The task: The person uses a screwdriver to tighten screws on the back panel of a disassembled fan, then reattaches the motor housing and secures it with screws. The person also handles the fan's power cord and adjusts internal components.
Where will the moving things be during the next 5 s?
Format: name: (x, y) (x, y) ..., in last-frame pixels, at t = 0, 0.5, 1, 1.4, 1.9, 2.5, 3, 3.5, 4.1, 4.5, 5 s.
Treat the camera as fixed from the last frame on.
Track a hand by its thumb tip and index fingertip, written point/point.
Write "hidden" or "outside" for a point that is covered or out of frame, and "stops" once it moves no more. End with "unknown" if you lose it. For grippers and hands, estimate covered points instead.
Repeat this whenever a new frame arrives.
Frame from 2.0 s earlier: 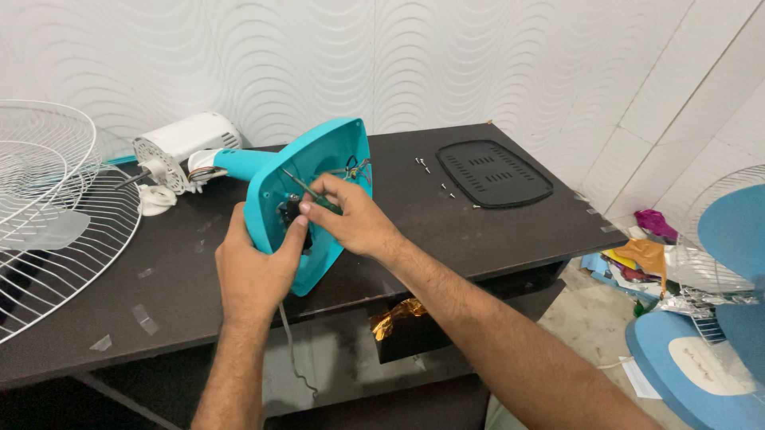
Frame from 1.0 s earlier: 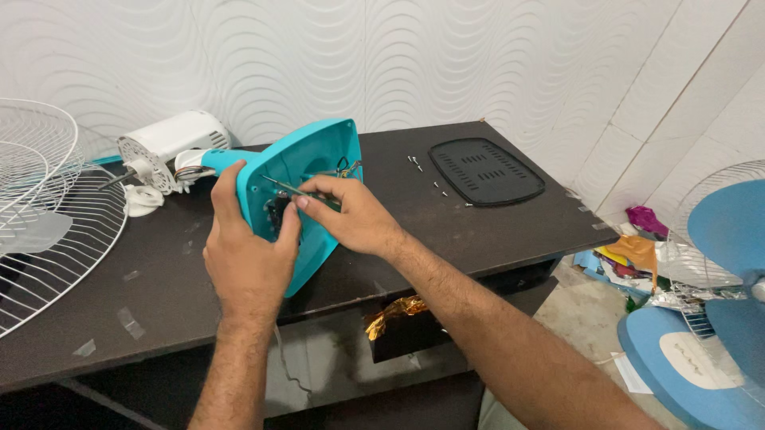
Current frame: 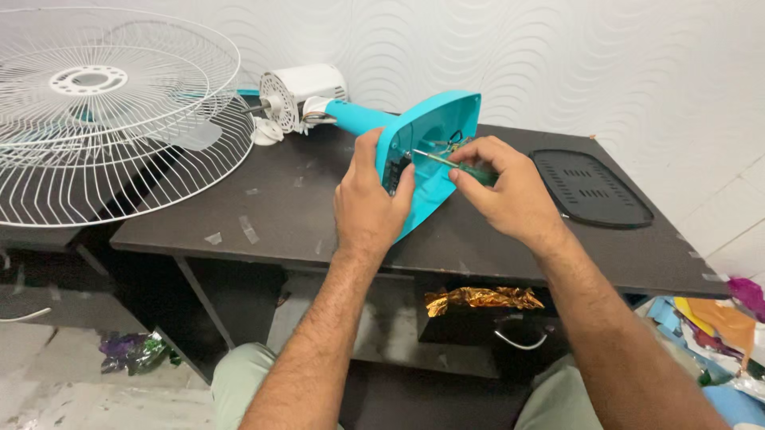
green-handled screwdriver: (459, 167) (453, 170) (446, 169) (447, 169) (448, 169) (441, 165) (436, 169) (427, 164) (427, 165) (422, 159) (418, 164)
right hand: (454, 176)/(455, 165) (456, 171)/(455, 165) (449, 171)/(445, 163) (449, 170)/(445, 164) (449, 173)/(447, 164) (438, 171)/(447, 164) (434, 170)/(441, 178) (427, 172)/(436, 163) (426, 168)/(430, 168) (424, 168)/(435, 156) (423, 166)/(437, 179)

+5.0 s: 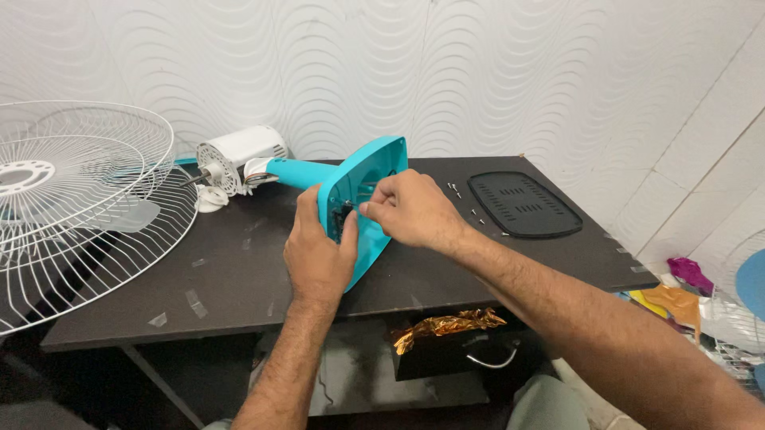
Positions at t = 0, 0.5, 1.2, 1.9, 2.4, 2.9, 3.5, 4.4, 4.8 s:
green-handled screwdriver: (361, 208) (381, 226) (510, 193) (487, 214) (395, 235) (378, 243) (373, 246) (361, 249) (364, 257)
small silver screw: (506, 234) (506, 234) (506, 234) (429, 238) (363, 241) (358, 251) stops
left hand: (354, 215)/(321, 185) (357, 229)/(318, 188) (353, 244)/(311, 201) (340, 231)/(310, 208) (345, 253)/(322, 219) stops
right hand: (366, 209)/(381, 219) (379, 227)/(381, 235) (505, 204)/(508, 206) (489, 224)/(491, 218) (378, 236)/(375, 237) (361, 255)/(356, 252) (359, 255)/(357, 251) (359, 258)/(365, 254) (360, 260)/(365, 249)

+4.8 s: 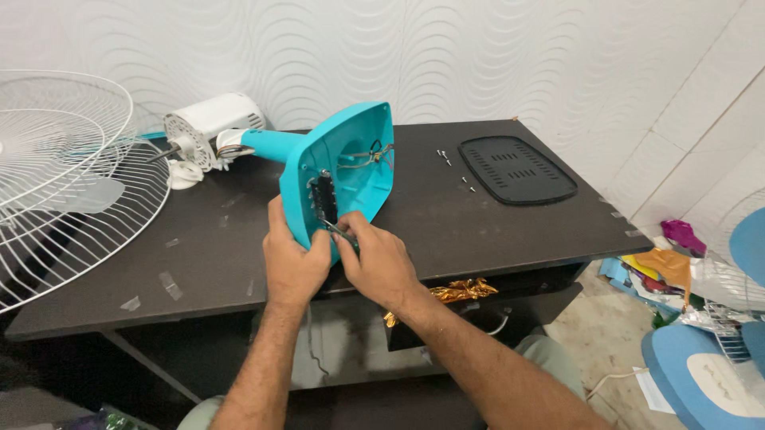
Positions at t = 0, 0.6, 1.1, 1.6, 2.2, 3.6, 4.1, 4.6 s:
green-handled screwdriver: (342, 234) (342, 227) (344, 230) (347, 235) (345, 232) (342, 230) (344, 231) (368, 238)
right hand: (338, 238)/(344, 225) (335, 233)/(341, 225) (337, 235)/(344, 224) (337, 238)/(345, 227) (337, 237)/(344, 224) (339, 235)/(346, 228) (338, 236)/(345, 222) (368, 235)/(367, 232)

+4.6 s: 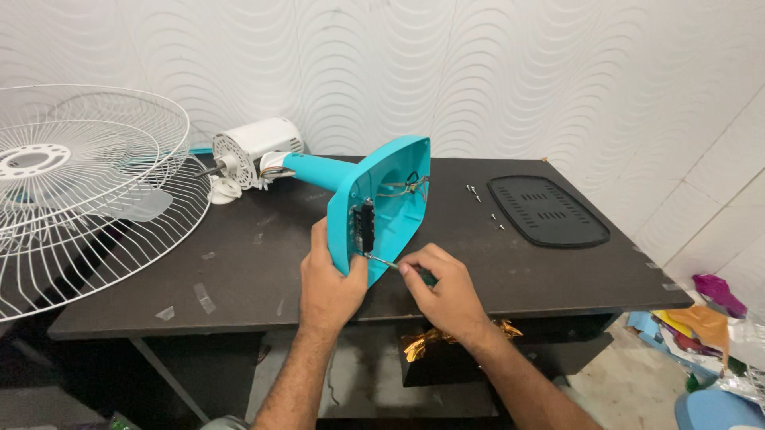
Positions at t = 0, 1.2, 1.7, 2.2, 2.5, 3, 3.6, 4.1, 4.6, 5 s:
green-handled screwdriver: (403, 269) (398, 264) (402, 267) (390, 265) (402, 268) (405, 266) (393, 264) stops
left hand: (357, 246)/(339, 214) (358, 252)/(340, 217) (357, 253)/(337, 217) (356, 253)/(339, 220) (370, 252)/(338, 217) (367, 250)/(341, 224) (367, 249)/(344, 230) stops
right hand: (404, 266)/(402, 263) (397, 264)/(399, 267) (393, 268)/(396, 262) (388, 264)/(386, 276) (389, 271)/(397, 264) (395, 268)/(399, 261) (389, 257)/(395, 273) (383, 266)/(397, 262) (382, 262)/(395, 275) (389, 266)/(395, 267)

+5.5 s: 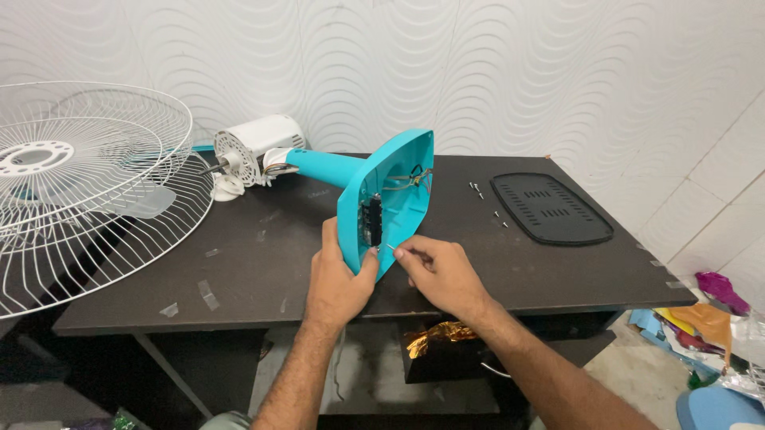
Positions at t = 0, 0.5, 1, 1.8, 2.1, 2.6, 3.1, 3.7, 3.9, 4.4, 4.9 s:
green-handled screwdriver: (406, 253) (409, 263) (406, 261) (395, 257) (397, 259) (394, 263) (415, 262) (410, 261) (410, 260) (402, 257) (398, 256)
left hand: (373, 251)/(350, 219) (376, 252)/(350, 218) (372, 253)/(350, 217) (367, 256)/(340, 204) (376, 254)/(348, 211) (376, 256)/(349, 216) (378, 251)/(352, 221) (378, 249)/(351, 220) (380, 248)/(356, 221) stops
right hand: (398, 256)/(397, 258) (402, 265)/(397, 256) (402, 267)/(399, 257) (394, 259)/(403, 262) (395, 260)/(399, 274) (395, 266)/(391, 257) (407, 263)/(405, 256) (404, 264)/(398, 254) (406, 260)/(404, 255) (399, 261)/(408, 255) (392, 251)/(402, 263)

